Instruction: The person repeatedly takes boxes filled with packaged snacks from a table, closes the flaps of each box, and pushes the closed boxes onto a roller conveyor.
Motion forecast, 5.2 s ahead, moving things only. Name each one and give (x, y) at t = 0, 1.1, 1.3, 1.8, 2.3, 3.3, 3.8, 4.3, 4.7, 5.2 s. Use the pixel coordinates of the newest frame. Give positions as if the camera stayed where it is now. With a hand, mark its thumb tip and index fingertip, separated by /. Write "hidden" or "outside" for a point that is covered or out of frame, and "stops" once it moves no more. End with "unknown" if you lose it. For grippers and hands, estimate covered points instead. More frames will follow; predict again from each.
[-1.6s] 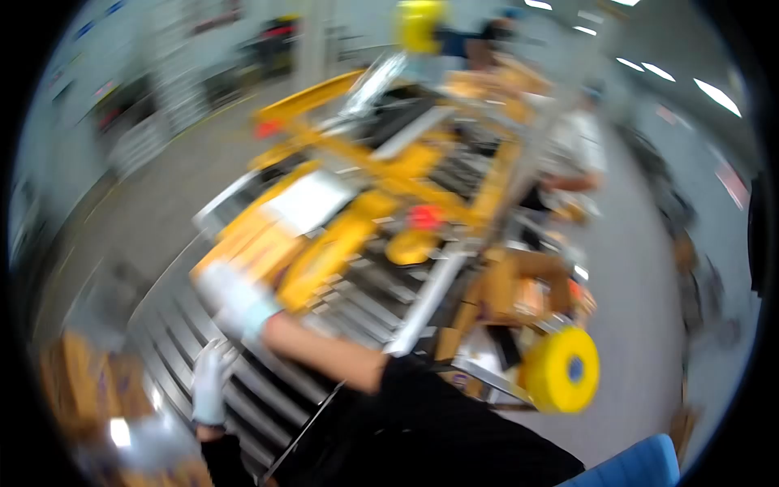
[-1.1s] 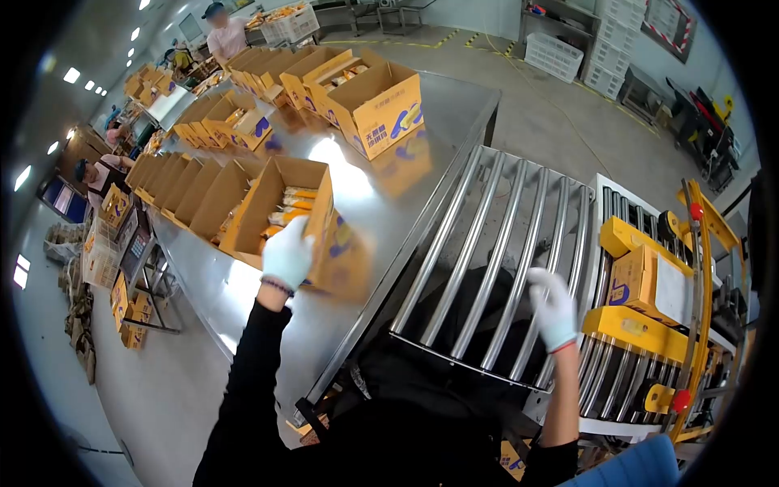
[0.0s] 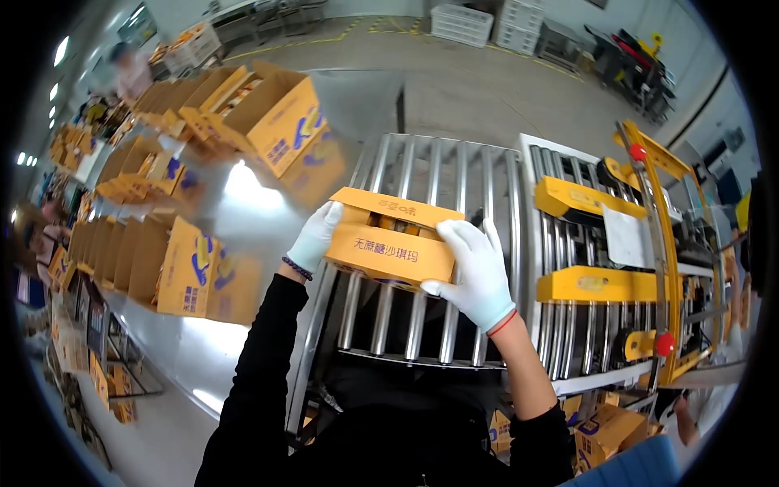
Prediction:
yellow cardboard snack box: (392, 241) (585, 222) (613, 227) (613, 227) hidden hidden hidden hidden hidden hidden
yellow cardboard snack box: (280, 119) (275, 111) (279, 110) (387, 223) (416, 225) (590, 238) hidden hidden hidden hidden
yellow cardboard snack box: (179, 265) (179, 265) (179, 265) (179, 265) (179, 265) (308, 252) (362, 255) (538, 225) (574, 235) (604, 244)
yellow cardboard snack box: (141, 259) (141, 259) (141, 259) (141, 259) (141, 259) (141, 259) (141, 259) (141, 259) (168, 263) (346, 247)
left hand: (340, 205)/(352, 204) (274, 123)/(262, 111) (288, 153)/(287, 154) (371, 223)/(372, 219) (382, 192)/(372, 183) (301, 306)/(287, 295) (333, 231)/(322, 217) (468, 262)/(466, 254) (166, 273)/(154, 267) (251, 232)/(267, 230)
right hand: (428, 285)/(443, 228) (539, 240)/(542, 208) (479, 246)/(478, 218) (424, 263)/(416, 245) (459, 280)/(472, 222) (387, 296)/(369, 257) (404, 293)/(410, 236) (517, 229)/(542, 194) (544, 240)/(541, 227) (394, 312)/(382, 286)

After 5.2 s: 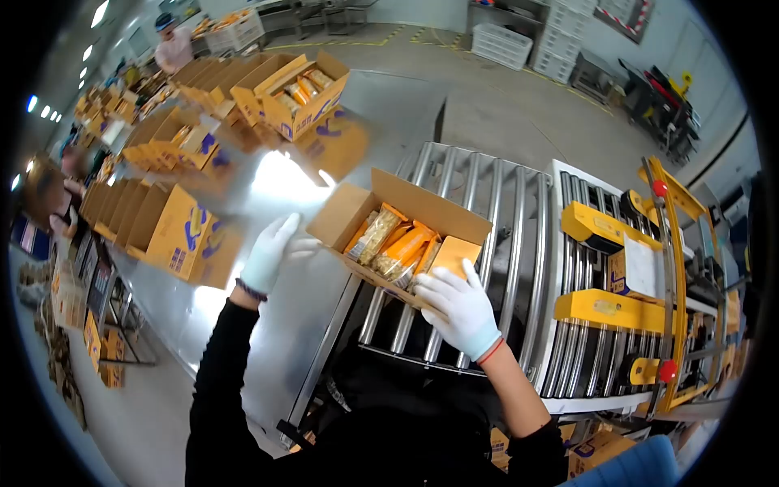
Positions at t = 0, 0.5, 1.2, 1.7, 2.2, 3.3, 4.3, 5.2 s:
yellow cardboard snack box: (402, 241) (423, 240) (600, 246) (633, 268) hidden hidden hidden hidden
yellow cardboard snack box: (299, 96) (299, 96) (341, 101) (407, 227) (414, 245) (612, 266) hidden hidden
yellow cardboard snack box: (173, 230) (173, 230) (173, 230) hidden hidden (216, 236) (370, 209) (572, 248)
left hand: (296, 217)/(308, 218) (381, 207)/(370, 191) (357, 112)/(347, 99) (350, 247)/(354, 233) (392, 196)/(394, 182) (253, 257)/(226, 227) (345, 243)/(338, 214) (509, 272)/(506, 255)
right hand: (426, 313)/(420, 287) (439, 287)/(463, 229) (566, 254)/(568, 230) (438, 297)/(446, 256) (458, 220)/(475, 200) (574, 267)/(570, 255) (394, 255)/(392, 240) (546, 250)/(565, 215)

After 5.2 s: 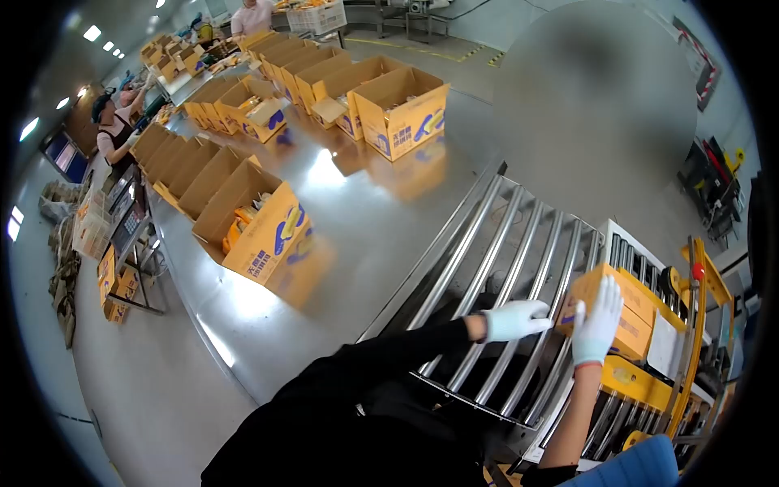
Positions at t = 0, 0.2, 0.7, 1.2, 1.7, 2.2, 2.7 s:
yellow cardboard snack box: (609, 312) (626, 318) (662, 355) hidden hidden hidden hidden
yellow cardboard snack box: (252, 224) (252, 224) (412, 272) (450, 287) (566, 285) (656, 318) (661, 334)
yellow cardboard snack box: (400, 111) (400, 111) (400, 111) (400, 111) (400, 111) (419, 126) (474, 277)
left hand: (546, 321)/(546, 303) (354, 236)/(349, 207) (340, 213)/(348, 198) (406, 220)/(410, 201) (500, 251)/(506, 249) (439, 131)/(429, 121) (442, 286)/(455, 260)
right hand: (583, 307)/(608, 277) (602, 315)/(611, 296) (449, 354)/(463, 312) (469, 285)/(490, 243) (527, 313)/(564, 277) (601, 312)/(606, 292) (489, 341)/(498, 303)

